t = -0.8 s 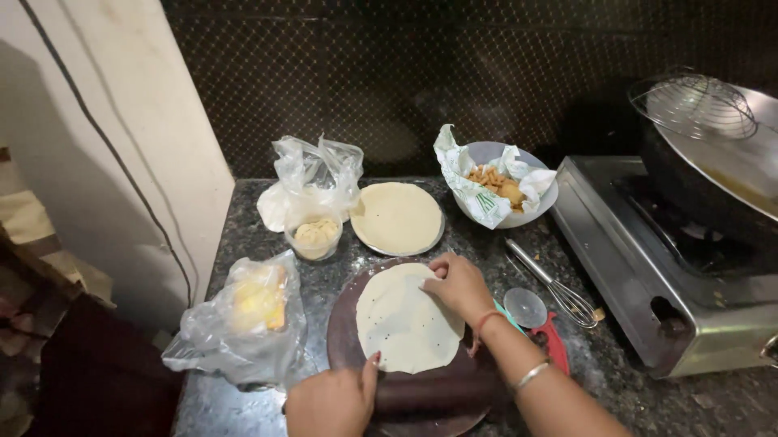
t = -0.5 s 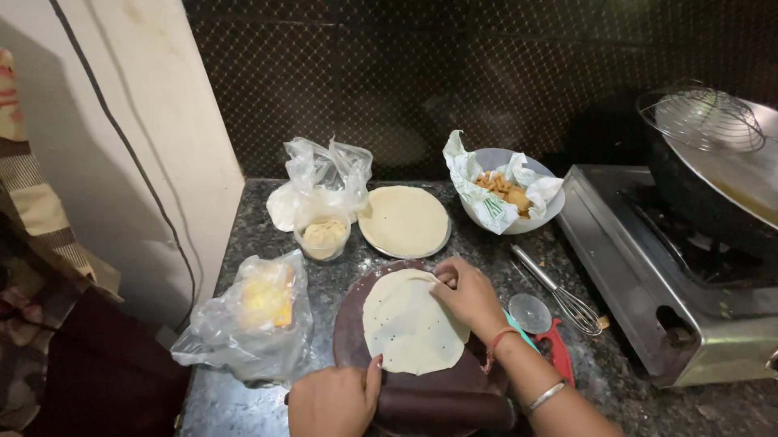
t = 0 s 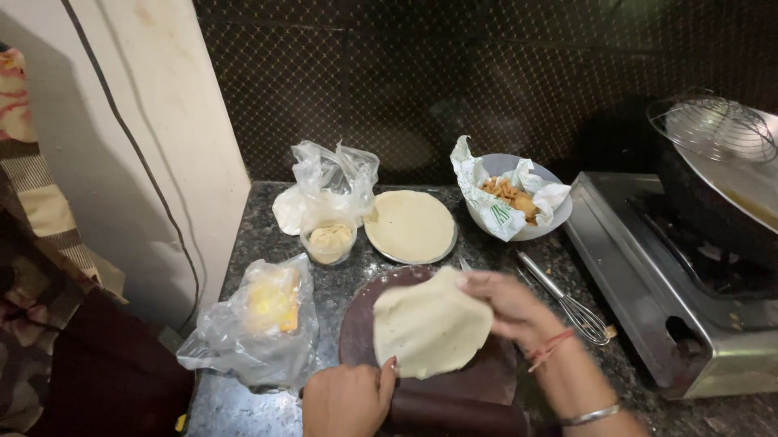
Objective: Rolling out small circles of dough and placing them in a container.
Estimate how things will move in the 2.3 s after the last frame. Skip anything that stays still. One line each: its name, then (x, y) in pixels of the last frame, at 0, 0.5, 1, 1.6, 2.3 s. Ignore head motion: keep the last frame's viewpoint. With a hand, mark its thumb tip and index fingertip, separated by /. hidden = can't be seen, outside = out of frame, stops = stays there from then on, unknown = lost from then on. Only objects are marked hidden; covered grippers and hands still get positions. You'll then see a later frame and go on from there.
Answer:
dark wooden rolling pin: (450, 415) (461, 413) (427, 301) (420, 349) (412, 296)
left hand: (392, 362)/(370, 387) (399, 360)/(377, 382) (380, 235)/(370, 227) (360, 308)/(348, 300) (337, 255)/(333, 247)
right hand: (457, 281)/(442, 275) (503, 319)/(480, 327) (495, 275)/(500, 273) (482, 327)/(488, 323) (458, 251)/(463, 251)

